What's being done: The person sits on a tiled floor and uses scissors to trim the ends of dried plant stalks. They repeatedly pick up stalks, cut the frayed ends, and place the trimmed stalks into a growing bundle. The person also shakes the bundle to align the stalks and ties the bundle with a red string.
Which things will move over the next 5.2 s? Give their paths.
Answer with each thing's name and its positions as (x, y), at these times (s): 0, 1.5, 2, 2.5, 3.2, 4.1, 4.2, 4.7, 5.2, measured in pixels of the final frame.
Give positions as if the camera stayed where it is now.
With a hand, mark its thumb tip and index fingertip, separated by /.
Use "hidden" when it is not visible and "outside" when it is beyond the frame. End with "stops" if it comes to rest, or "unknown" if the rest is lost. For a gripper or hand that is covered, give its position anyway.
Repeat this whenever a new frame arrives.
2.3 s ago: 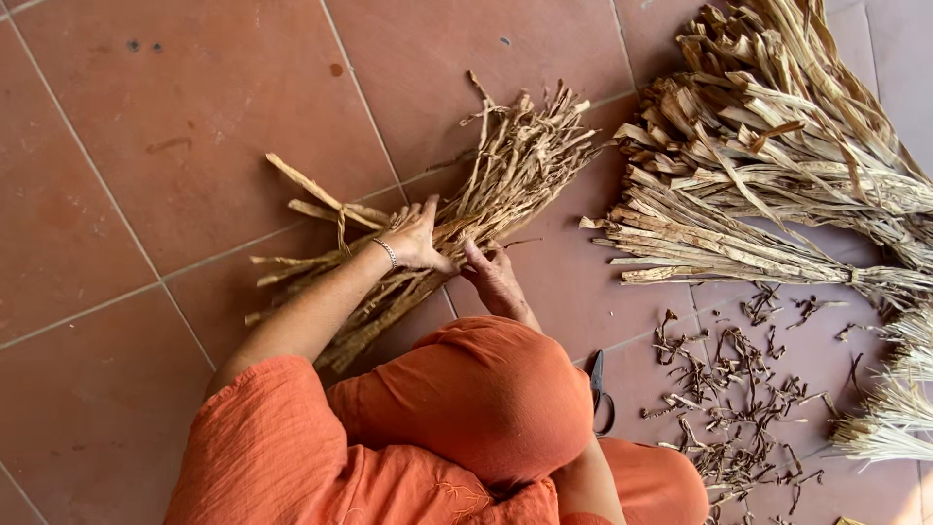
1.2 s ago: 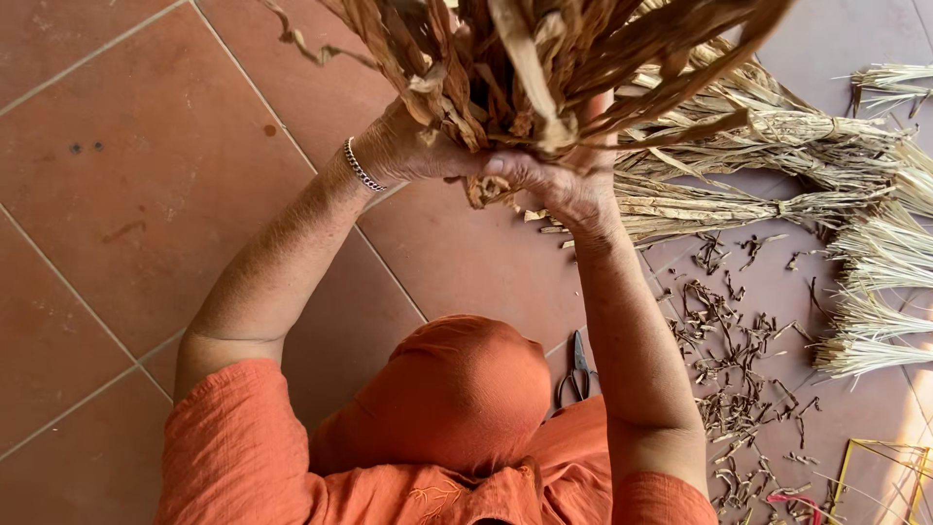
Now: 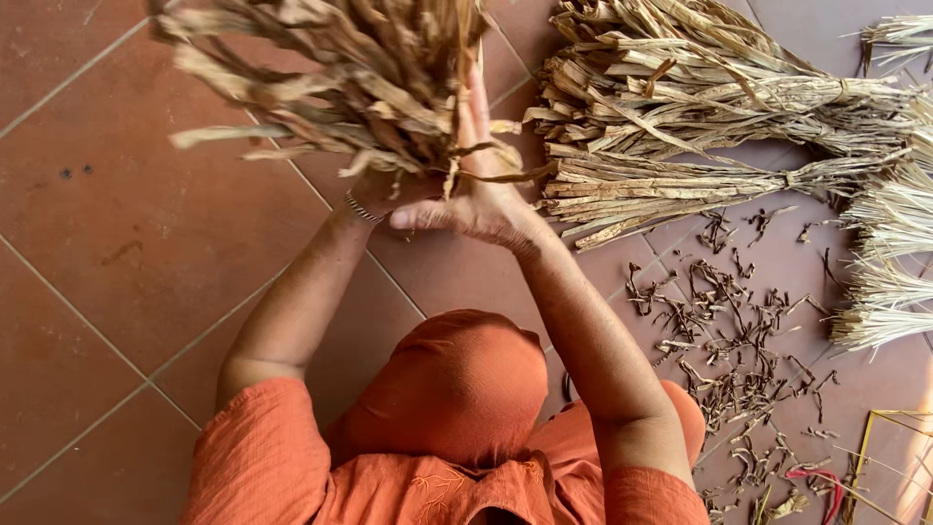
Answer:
bundle of dried brown stalks: (386, 109) (665, 196) (869, 314) (759, 283) (704, 261) (713, 238) (703, 231) (713, 238) (746, 299)
single dried stalk strand: hidden (476, 60) outside (674, 130) (829, 308) (777, 300) (771, 299) (742, 294) (763, 352)
left hand: (462, 174)/(452, 124) (594, 216)/(600, 147) (490, 84)/(475, 47) (585, 229)/(628, 210) (674, 268)/(676, 263) (716, 253)/(709, 242) (705, 242)/(677, 242) (687, 274)/(708, 257) (689, 310)/(721, 307)
right hand: (406, 226)/(458, 84) (623, 214)/(643, 209) (813, 315)/(846, 290) (695, 309)/(729, 256) (662, 320)/(722, 260) (677, 280)/(762, 259) (681, 274)/(750, 255) (679, 279)/(742, 264) (716, 347)/(719, 281)

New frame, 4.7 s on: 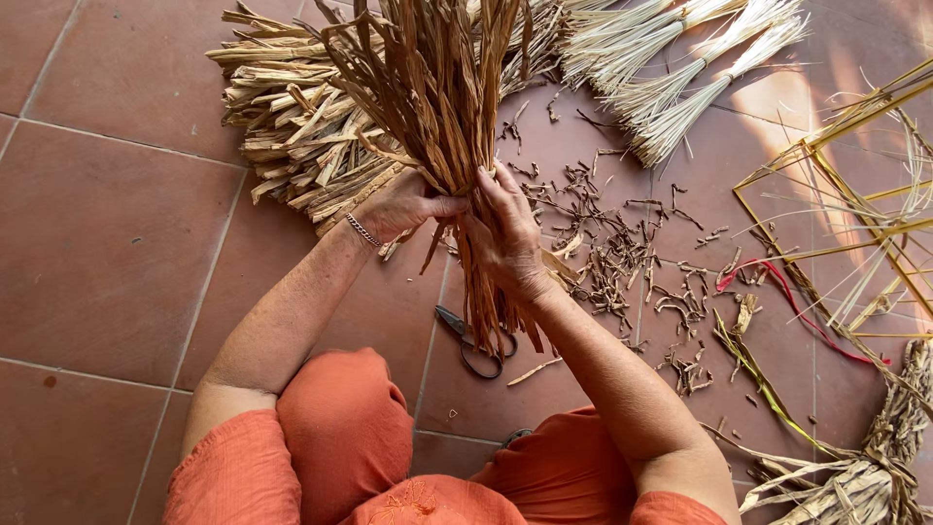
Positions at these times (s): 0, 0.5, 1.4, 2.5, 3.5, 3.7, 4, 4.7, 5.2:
bundle of dried brown stalks: (459, 168) (518, 189) (491, 195) (449, 174) (467, 162) (435, 144) (441, 128) (424, 141) (517, 189)
single dried stalk strand: (456, 195) (504, 223) (467, 219) (436, 208) (430, 192) (423, 174) (394, 172) (394, 188) (494, 198)
left hand: (467, 206)/(480, 181) (491, 231)/(511, 209) (434, 202)/(441, 191) (405, 198)/(427, 177) (385, 191)/(392, 170) (385, 165)/(378, 157) (349, 188)/(351, 185) (361, 188)/(366, 186) (454, 205)/(451, 189)
right hand: (469, 215)/(484, 169) (517, 242)/(505, 191) (463, 251)/(451, 207) (417, 228)/(412, 193) (423, 198)/(428, 172) (409, 180)/(414, 160) (400, 160)/(403, 149) (386, 176)/(409, 147) (495, 196)/(489, 168)

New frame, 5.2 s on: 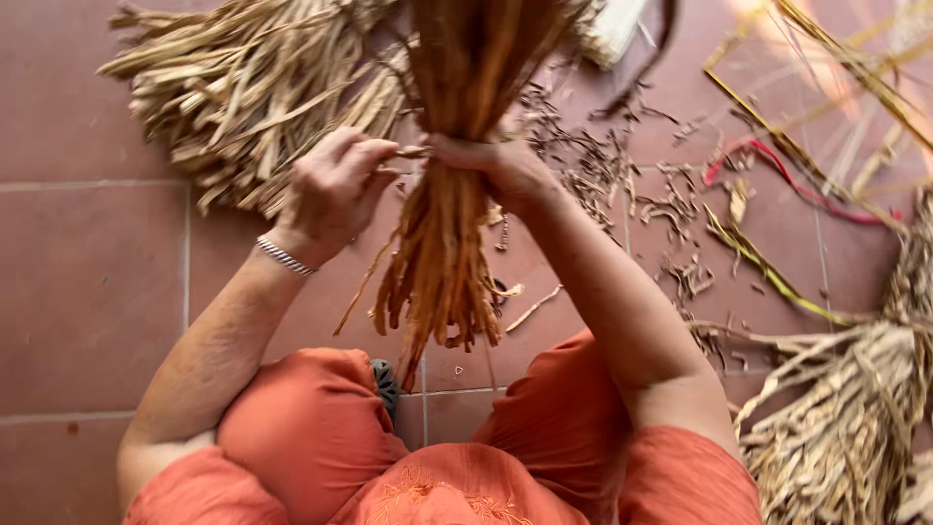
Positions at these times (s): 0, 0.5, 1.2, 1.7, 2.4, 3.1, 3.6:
bundle of dried brown stalks: (459, 131) (453, 151) (474, 143) (467, 140) (466, 138) (436, 105) (473, 186)
single dried stalk strand: (414, 150) (447, 177) (469, 164) (465, 164) (462, 166) (437, 117) (475, 194)
left hand: (396, 167)/(387, 151) (430, 161)/(415, 161) (447, 173)/(441, 149) (441, 185)/(444, 156) (442, 168)/(443, 160) (424, 201)/(414, 114) (415, 218)/(424, 132)
right hand: (435, 146)/(426, 117) (467, 148)/(426, 135) (532, 88)/(408, 99) (514, 92)/(382, 100) (519, 82)/(409, 93) (471, 84)/(446, 88) (500, 197)/(444, 137)

